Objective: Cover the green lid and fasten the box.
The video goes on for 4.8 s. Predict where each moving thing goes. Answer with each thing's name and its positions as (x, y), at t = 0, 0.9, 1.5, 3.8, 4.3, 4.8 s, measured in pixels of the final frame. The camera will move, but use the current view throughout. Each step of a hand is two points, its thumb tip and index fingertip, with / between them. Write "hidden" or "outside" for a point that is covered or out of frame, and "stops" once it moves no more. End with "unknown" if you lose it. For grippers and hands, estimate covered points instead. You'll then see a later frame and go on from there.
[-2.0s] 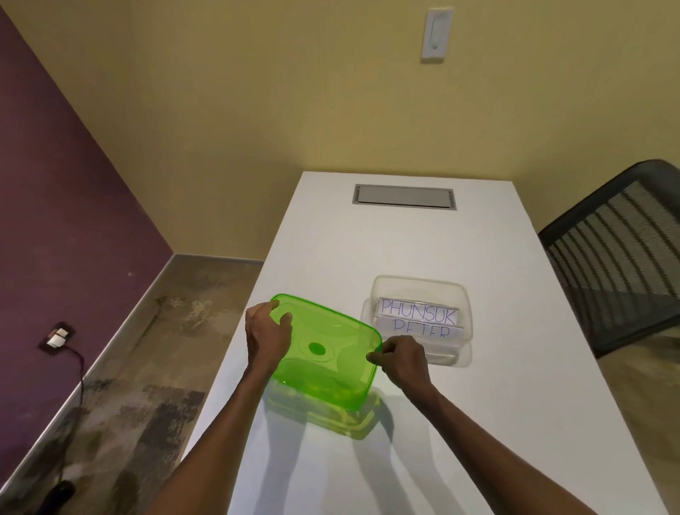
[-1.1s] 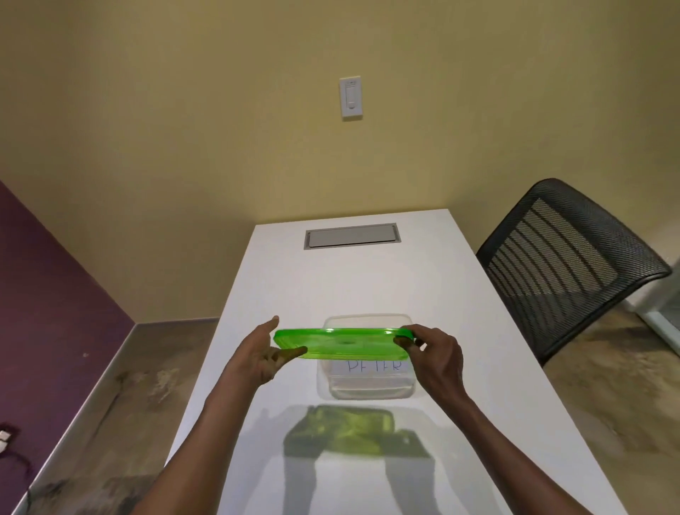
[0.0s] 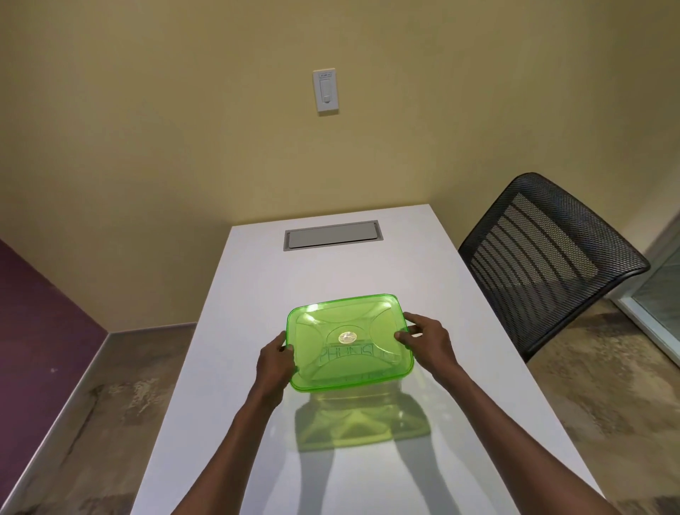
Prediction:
left hand: (289, 352)/(299, 334) (297, 363)/(306, 358) (300, 365)/(302, 364) unknown
right hand: (396, 336)/(401, 315) (390, 344)/(396, 330) (390, 352)/(401, 340) (361, 370)/(350, 351) unknown

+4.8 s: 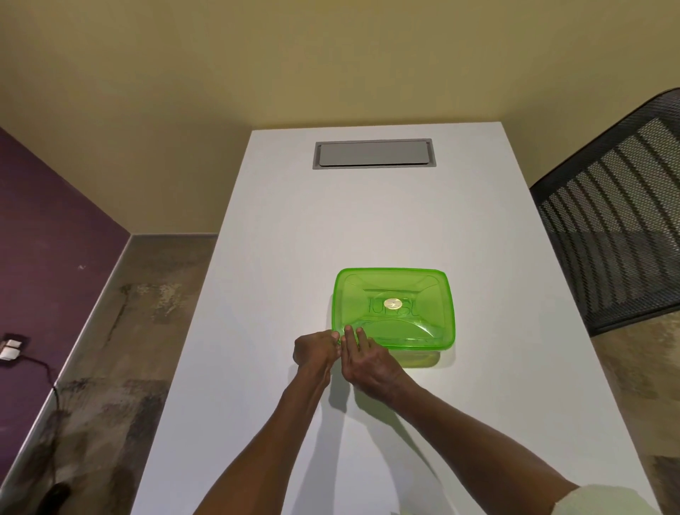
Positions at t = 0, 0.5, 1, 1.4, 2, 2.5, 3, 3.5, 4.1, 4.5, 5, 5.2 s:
left hand: (337, 339)/(339, 335) (340, 339)/(342, 337) (340, 335)/(338, 335) (389, 336)/(379, 313) (427, 339)/(425, 342) (434, 337)/(425, 330) (437, 305)/(428, 266) (432, 307)/(426, 276) (435, 305)/(427, 275) (361, 275)/(355, 261) (345, 272)/(344, 283) (346, 278)/(344, 281)
right hand: (358, 341)/(352, 339) (361, 358)/(356, 345) (365, 362)/(352, 340) (432, 336)/(429, 336) (442, 337)/(452, 344) (441, 339)/(456, 343) (446, 273)/(461, 288) (435, 276)/(448, 276) (435, 275)/(448, 275) (402, 264)/(405, 267) (342, 267)/(354, 272) (345, 270)/(358, 266)

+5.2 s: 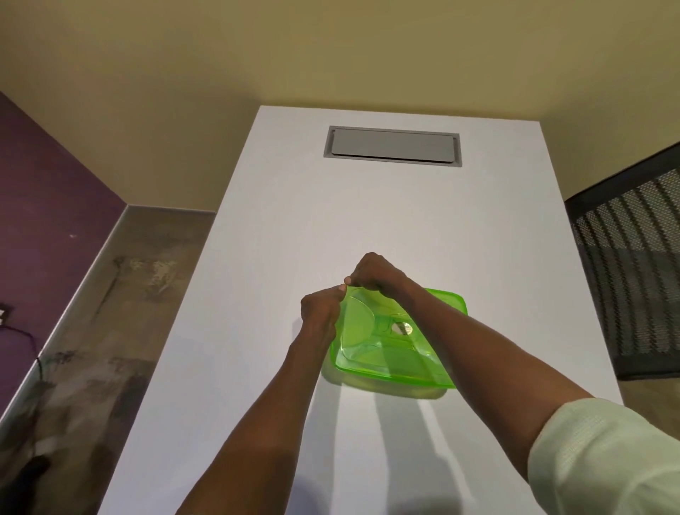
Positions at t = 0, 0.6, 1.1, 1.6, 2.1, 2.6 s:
left hand: (351, 293)/(347, 295) (347, 291)/(345, 299) (391, 310)/(382, 278) (387, 323)/(374, 289) stops
right hand: (350, 283)/(366, 281) (349, 282)/(359, 279) (402, 313)/(425, 289) (408, 324)/(433, 295) stops

